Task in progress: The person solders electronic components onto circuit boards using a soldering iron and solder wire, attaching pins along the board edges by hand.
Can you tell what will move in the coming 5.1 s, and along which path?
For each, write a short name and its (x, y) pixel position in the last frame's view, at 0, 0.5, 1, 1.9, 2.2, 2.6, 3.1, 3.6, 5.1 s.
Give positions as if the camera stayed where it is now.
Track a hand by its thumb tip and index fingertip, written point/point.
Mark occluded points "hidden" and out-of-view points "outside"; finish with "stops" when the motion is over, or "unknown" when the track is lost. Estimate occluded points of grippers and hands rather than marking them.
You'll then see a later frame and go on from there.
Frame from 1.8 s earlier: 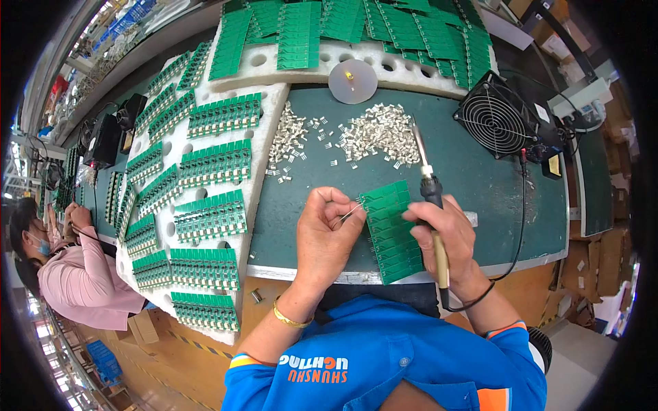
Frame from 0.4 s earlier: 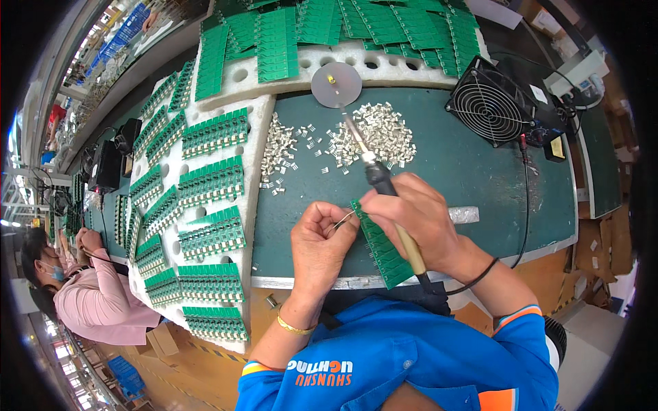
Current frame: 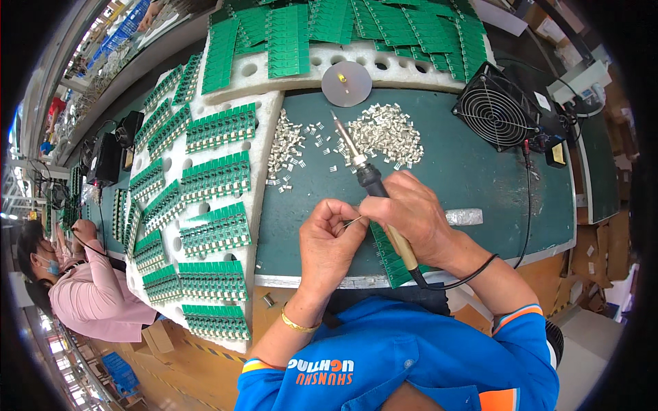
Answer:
soldering iron with gold handle: (377, 195) (397, 195) (442, 250) (435, 258) (431, 258) (445, 252) (436, 199) (431, 195) (437, 192)
green circuit board panel: (395, 245) (395, 242) (394, 235) (396, 236) (395, 235) (395, 234) (399, 235) stops
right hand: (374, 223)/(367, 210) (380, 220)/(381, 205) (442, 279)/(437, 245) (436, 269)/(429, 254) (433, 267)/(426, 259) (442, 265)/(439, 252) (412, 225)/(422, 200) (412, 212)/(420, 199) (416, 209)/(425, 195)

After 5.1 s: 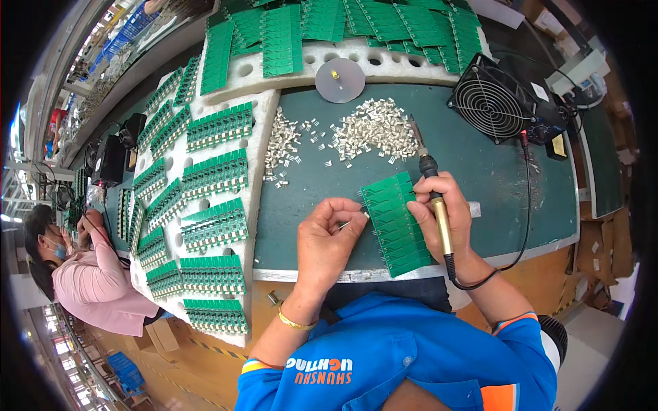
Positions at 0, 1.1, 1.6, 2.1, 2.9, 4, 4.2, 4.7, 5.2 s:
soldering iron with gold handle: (432, 185) (429, 184) (431, 183) (431, 183) (427, 184) (435, 239) (431, 251) (426, 255) (431, 254)
left hand: (362, 216)/(357, 207) (363, 224)/(352, 190) (365, 224)/(354, 188) (364, 223)/(353, 187) (365, 225)/(351, 187) (362, 218)/(342, 191) stops
right hand: (411, 203)/(419, 188) (408, 205)/(418, 190) (409, 204)/(419, 190) (408, 204)/(418, 191) (409, 204)/(416, 191) (440, 254)/(433, 236) (427, 264)/(421, 249) (421, 266)/(416, 254) (429, 265)/(424, 253)

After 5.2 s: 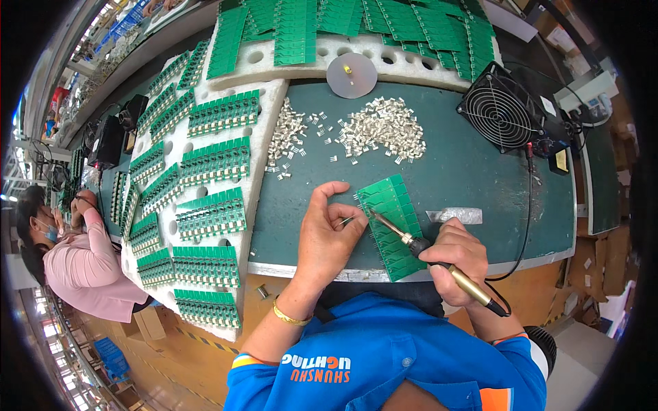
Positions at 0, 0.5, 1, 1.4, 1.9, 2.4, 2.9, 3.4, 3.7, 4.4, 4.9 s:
soldering iron with gold handle: (433, 257) (434, 257) (432, 258) (444, 255) (434, 251) (434, 254) (435, 254) (439, 253) (452, 235) (430, 211) (441, 205)
green circuit board panel: (392, 227) (392, 227) (391, 227) (392, 227) (390, 226) (390, 227) (392, 227) (391, 226) (393, 227) (407, 224) (417, 222)
thin solder wire: (347, 220) (347, 219) (346, 219) (346, 219) (345, 219) (344, 219) (347, 219) (344, 219) (345, 219) (369, 214) (380, 210)
left hand: (362, 217)/(344, 189) (363, 217)/(345, 189) (364, 217)/(345, 188) (364, 216)/(343, 186) (364, 216)/(343, 184) (364, 217)/(344, 184) (366, 218)/(347, 184) (366, 217)/(347, 183) (364, 215)/(345, 183) (388, 210)/(374, 176) (397, 205)/(384, 175)
right hand: (429, 268)/(426, 256) (432, 266)/(429, 256) (429, 268)/(426, 258) (439, 266)/(437, 255) (431, 266)/(428, 251) (431, 263)/(428, 256) (433, 262)/(431, 257) (436, 263)/(434, 256) (447, 254)/(444, 237) (403, 237)/(419, 205) (419, 227)/(431, 198)

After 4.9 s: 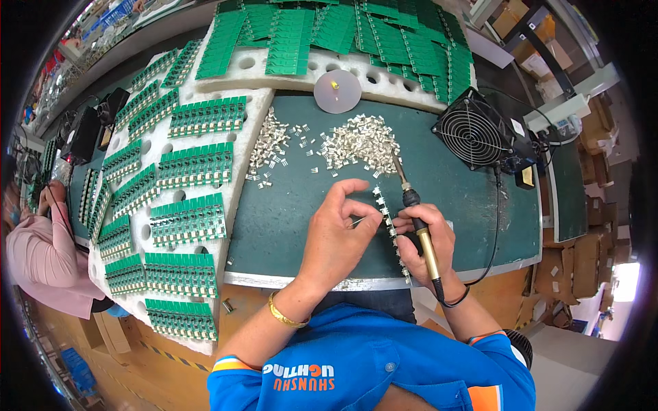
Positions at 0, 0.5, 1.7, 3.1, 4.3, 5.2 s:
soldering iron with gold handle: (416, 216) (408, 218) (432, 206) (426, 205) (418, 207) (404, 207)
green circuit board panel: (394, 232) (389, 233) (395, 228) (387, 236) (382, 235) (371, 234)
thin solder wire: (358, 221) (355, 225) (303, 226) (332, 231) (334, 231) (323, 233)
small silver connector: hidden hidden (334, 226) (361, 229) hidden hidden
left hand: (375, 217)/(363, 188) (374, 222)/(359, 192) (323, 225)/(319, 214) (356, 229)/(353, 222) (351, 237)/(347, 197) (344, 231)/(326, 196)
right hand: (395, 237)/(408, 209) (390, 240)/(402, 212) (411, 218)/(426, 202) (407, 221)/(419, 198) (396, 221)/(409, 204) (392, 219)/(397, 202)

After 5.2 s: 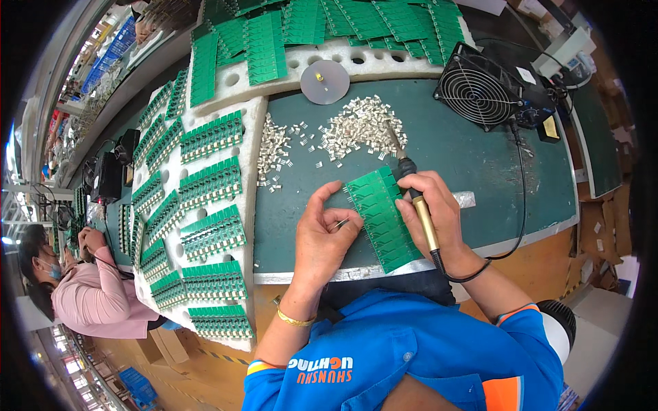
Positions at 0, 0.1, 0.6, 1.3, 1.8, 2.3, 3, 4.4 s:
soldering iron with gold handle: (413, 186) (416, 188) (354, 202) (374, 198) (376, 204) (425, 249) (422, 251) (435, 241)
left hand: (359, 219)/(337, 188) (357, 219)/(336, 188) (357, 217)/(335, 187) (360, 219)/(356, 212) (357, 220)/(354, 217) (355, 222)/(350, 219) (352, 223)/(348, 219) (353, 225)/(345, 222)
right hand: (403, 200)/(404, 183) (401, 203)/(404, 185) (354, 224)/(343, 214) (370, 222)/(363, 208) (375, 227)/(364, 214) (430, 274)/(420, 246) (422, 261)/(415, 249) (437, 248)/(428, 239)

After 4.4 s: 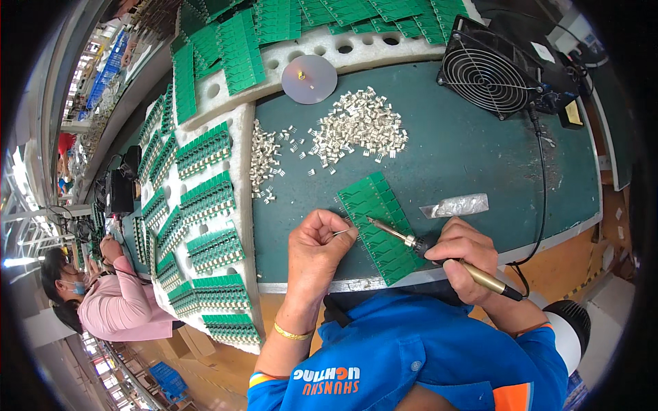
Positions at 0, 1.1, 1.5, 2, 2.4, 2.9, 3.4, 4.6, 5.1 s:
soldering iron with gold handle: (439, 255) (432, 204) (433, 204) (449, 191) (470, 179) (461, 177) (462, 178) (454, 163) (462, 160)
green circuit board panel: (380, 227) (383, 227) (381, 224) (394, 207) (419, 190) (411, 191) (413, 192) (397, 177) (404, 173)
thin solder wire: (339, 232) (334, 232) (334, 228) (332, 242) (309, 197) (321, 205) (335, 215) (358, 240) (355, 242)
small silver connector: (332, 171) (332, 171) (332, 171) (332, 171) (332, 171) hidden hidden hidden (384, 238)
left hand: (354, 233)/(345, 230) (352, 230)/(343, 219) (349, 225)/(339, 212) (350, 235)/(347, 227) (318, 195)/(316, 186) (333, 169)/(330, 167) (348, 208)/(343, 209) (375, 235)/(381, 230) (377, 238)/(375, 224)
right hand: (442, 264)/(432, 253) (413, 226)/(421, 208) (411, 220)/(421, 201) (426, 204)/(438, 188) (445, 190)/(460, 174) (439, 191)/(454, 174) (440, 191)/(452, 175) (426, 180)/(445, 160) (433, 176)/(451, 154)

